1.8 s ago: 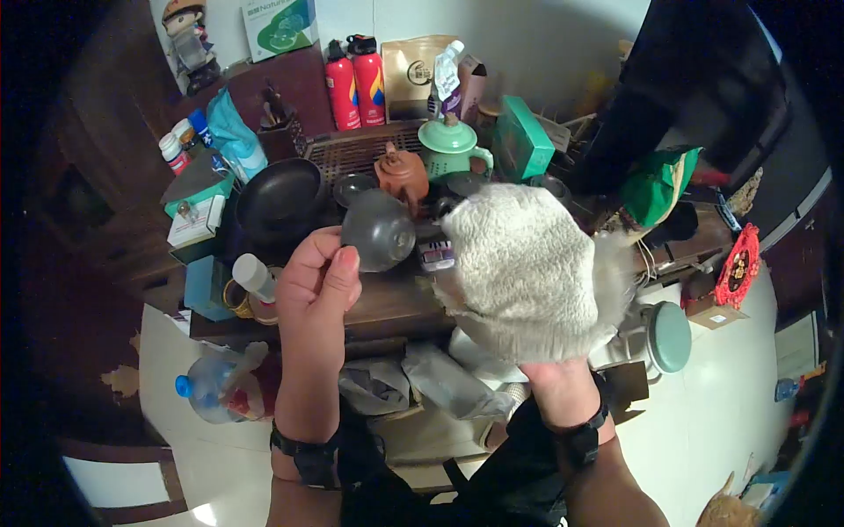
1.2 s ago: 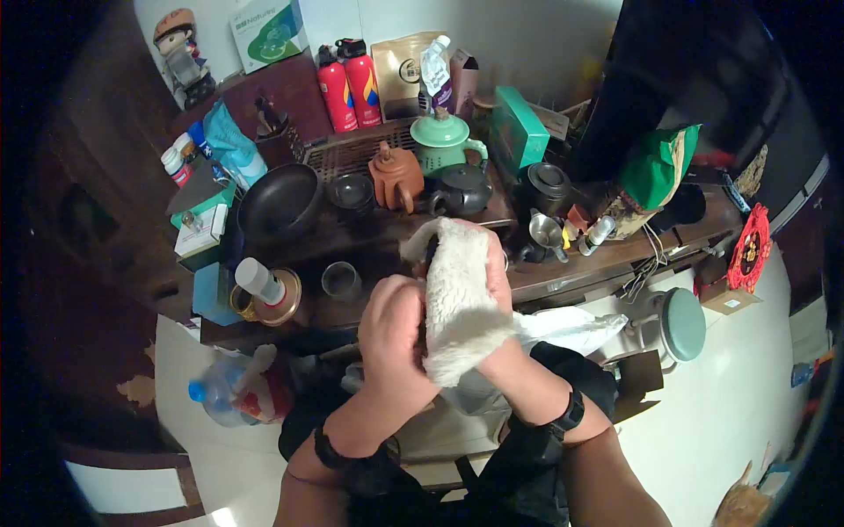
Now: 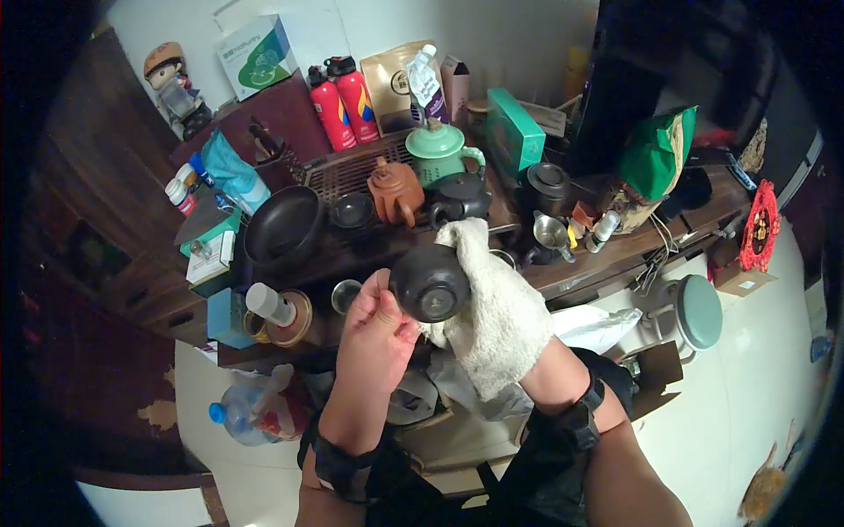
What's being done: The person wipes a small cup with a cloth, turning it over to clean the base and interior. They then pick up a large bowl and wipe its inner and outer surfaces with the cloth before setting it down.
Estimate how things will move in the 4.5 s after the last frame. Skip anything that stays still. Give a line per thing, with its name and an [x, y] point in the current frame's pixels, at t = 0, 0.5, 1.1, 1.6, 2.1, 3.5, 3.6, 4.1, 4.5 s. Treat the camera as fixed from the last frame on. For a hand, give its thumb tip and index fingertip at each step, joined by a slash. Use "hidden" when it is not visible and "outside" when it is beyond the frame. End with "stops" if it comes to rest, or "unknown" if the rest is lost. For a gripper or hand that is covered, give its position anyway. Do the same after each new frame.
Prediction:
white cloth: [498, 314] [507, 294] [508, 292] [496, 303] [465, 322] [492, 296] [504, 285] [513, 277] [511, 263]
dark tea bowl: [429, 282] [456, 326] [438, 301] [433, 282] [410, 263] [418, 266] [436, 271] [416, 265] [409, 266]
left hand: [383, 288]/[400, 270] [426, 325]/[426, 328] [378, 299]/[402, 278] [387, 295]/[396, 287] [400, 303]/[403, 278] [390, 293]/[405, 278] [404, 288]/[417, 283] [381, 290]/[393, 268] [365, 285]/[388, 263]
right hand: [441, 312]/[443, 251] [459, 326]/[443, 274] [462, 289]/[450, 259] [456, 256]/[456, 242] [429, 282]/[435, 228] [437, 274]/[440, 245] [455, 266]/[456, 240] [485, 263]/[482, 236] [489, 216]/[458, 199]

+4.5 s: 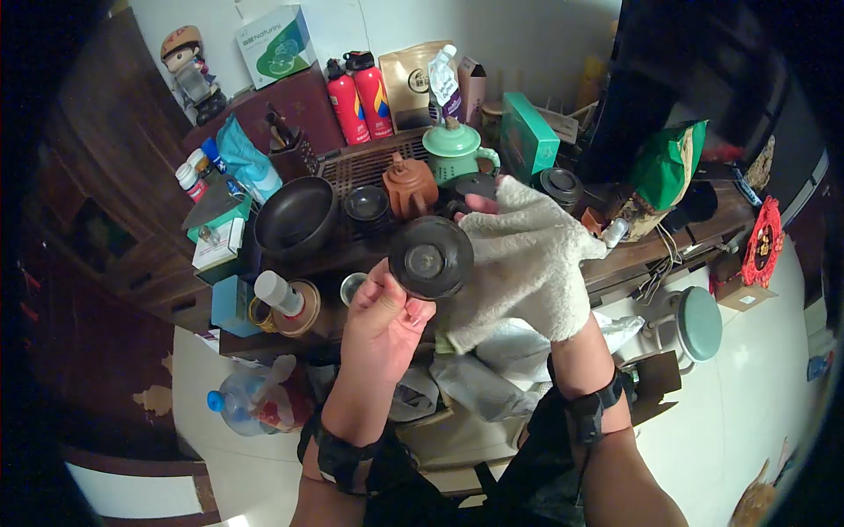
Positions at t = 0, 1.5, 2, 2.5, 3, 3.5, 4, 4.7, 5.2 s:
white cloth: [527, 261] [515, 280] [520, 279] [514, 291] [518, 277] [479, 288] [490, 279] [488, 274] [483, 281]
dark tea bowl: [430, 258] [474, 301] [483, 312] [472, 276] [473, 275] [447, 248] [443, 256] stops
left hand: [386, 275]/[409, 254] [454, 294]/[450, 300] [455, 307]/[461, 308] [446, 288]/[451, 289] [446, 283]/[448, 285] [427, 286]/[441, 264] [435, 284]/[441, 281] [430, 282]/[431, 288] [429, 279]/[430, 290]
right hand: [510, 215]/[478, 196] [471, 281]/[464, 258] [480, 290]/[465, 254] [468, 273]/[485, 234] [473, 263]/[483, 232] [446, 296]/[478, 220] [471, 282]/[470, 212] [484, 288]/[467, 211] [477, 281]/[456, 217]

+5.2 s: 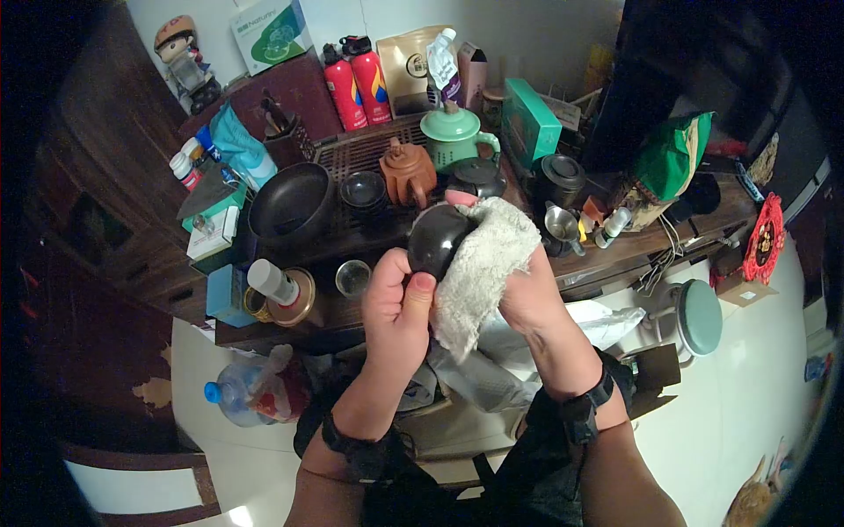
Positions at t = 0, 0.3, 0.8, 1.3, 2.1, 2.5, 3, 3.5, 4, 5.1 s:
white cloth: [483, 269] [494, 261] [486, 268] [492, 267] [489, 305] [514, 268] [477, 285] [499, 277] [485, 280] [462, 312]
dark tea bowl: [438, 240] [431, 240] [441, 243] [434, 238] [470, 260] [469, 273] [435, 233] [465, 259] [430, 239] hidden
left hand: [426, 267]/[427, 279] [395, 261]/[415, 251] [427, 269]/[429, 277] [427, 276]/[416, 269] [460, 288]/[457, 288] [442, 288]/[451, 282] [426, 266]/[430, 261] [463, 292]/[454, 292] [413, 250]/[419, 218] [426, 262]/[456, 258]
right hand: [476, 270]/[454, 202] [507, 205]/[465, 187] [463, 264]/[461, 202] [427, 274]/[451, 184] [486, 260]/[468, 242] [498, 228]/[480, 225] [481, 244]/[459, 221] [501, 237]/[477, 232] [465, 269]/[460, 244] [459, 268]/[461, 239]

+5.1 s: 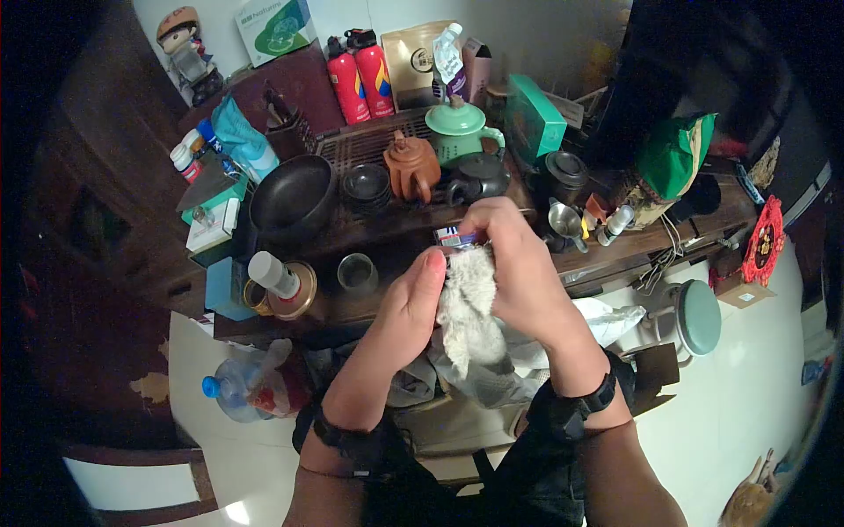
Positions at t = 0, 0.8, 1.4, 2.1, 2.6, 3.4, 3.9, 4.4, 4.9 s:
white cloth: [470, 306] [470, 297] [484, 282] [503, 320] [517, 259] [498, 302] [473, 303] [537, 236] [463, 296]
dark tea bowl: hidden [458, 254] [453, 275] [473, 268] [470, 269] [460, 285] [440, 269] [418, 251] [442, 248]
left hand: [433, 255]/[462, 251] [412, 268]/[439, 228] [429, 254]/[443, 239] [483, 304]/[476, 233] [436, 276]/[461, 231] [404, 246]/[464, 251] [429, 256]/[479, 256] [366, 229]/[415, 214] [418, 243]/[439, 222]
right hand: [467, 261]/[470, 231] [441, 288]/[447, 223] [472, 263]/[469, 236] [458, 271]/[446, 267] [516, 228]/[521, 225] [460, 304]/[458, 222] [479, 261]/[478, 240] [577, 178]/[562, 174] [462, 289]/[448, 273]

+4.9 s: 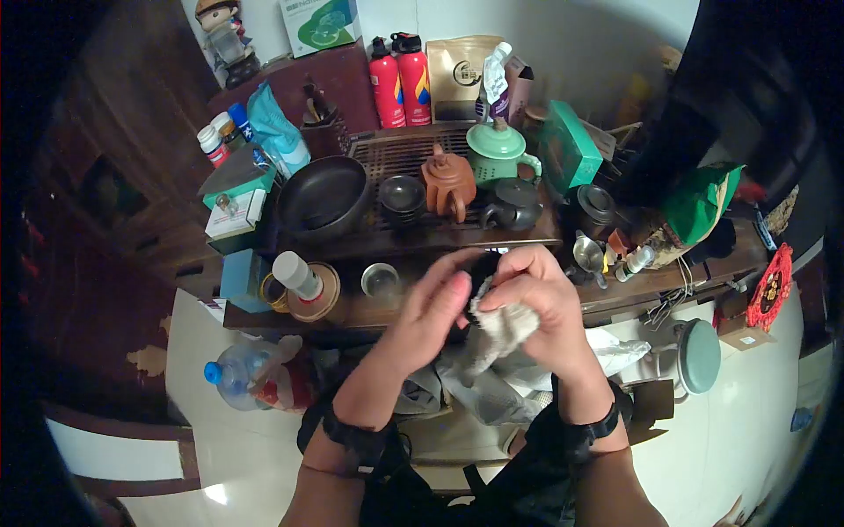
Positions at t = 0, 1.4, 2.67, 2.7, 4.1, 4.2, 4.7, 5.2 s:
white cloth: [498, 329] [577, 270] [565, 282] [565, 284] [502, 355] [497, 347] [519, 312] [527, 333]
dark tea bowl: [481, 279] [403, 187] stops
small dark tea cup: hidden hidden [401, 224] [411, 231] [509, 299] [497, 284] [500, 323] [500, 334]
left hand: [461, 273]/[480, 253] [387, 176]/[378, 176] [361, 235]/[363, 224] [373, 242]/[376, 232] [478, 304]/[476, 312] [465, 292]/[465, 297] [499, 324]/[493, 319] [497, 334]/[494, 321]
right hand: [496, 321]/[489, 307] [582, 240]/[596, 234] [590, 255]/[596, 240] [592, 251]/[598, 242] [546, 259]/[505, 271] [552, 256]/[498, 258] [538, 247]/[511, 270] [530, 264]/[528, 307]

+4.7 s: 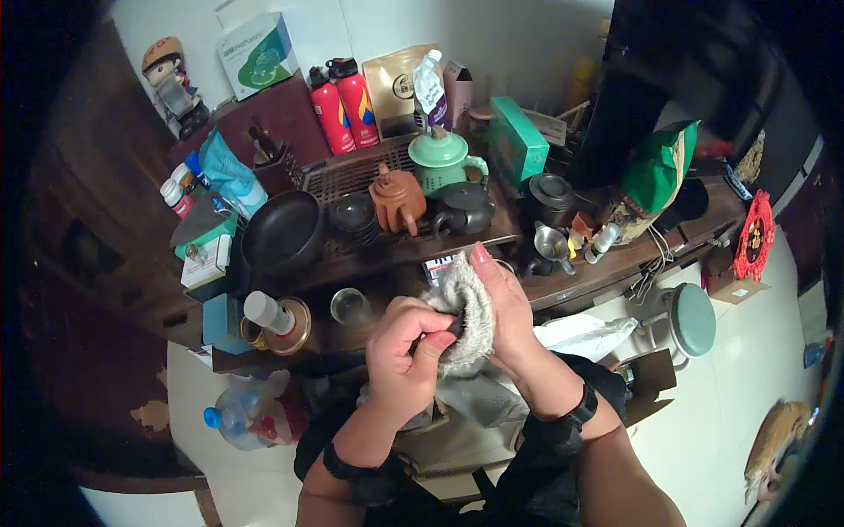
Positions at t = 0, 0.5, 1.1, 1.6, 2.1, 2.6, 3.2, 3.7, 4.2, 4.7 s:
white cloth: [468, 316] [479, 335] [500, 329] [478, 329] [497, 264] [465, 310] [437, 300] [466, 326] [460, 334] [468, 307]
small dark tea cup: [451, 329] [456, 340] [470, 324] [452, 296] [436, 281] [431, 310] hidden hidden [422, 297] [432, 320]
left hand: [450, 331]/[444, 327] [454, 341]/[448, 329] [456, 345]/[449, 334] [451, 329]/[451, 303] [430, 307]/[427, 306] [425, 316]/[424, 316] [443, 326]/[436, 313] [443, 330]/[433, 327] [383, 313]/[399, 295] [428, 327]/[421, 323]
right hand: [476, 249]/[454, 276] [468, 267]/[477, 310] [483, 230]/[471, 276] [488, 233]/[457, 256] [540, 220]/[489, 206] [467, 277]/[447, 266] [439, 309]/[422, 271] [454, 338]/[454, 312] [469, 298]/[446, 259] [448, 330]/[458, 291]

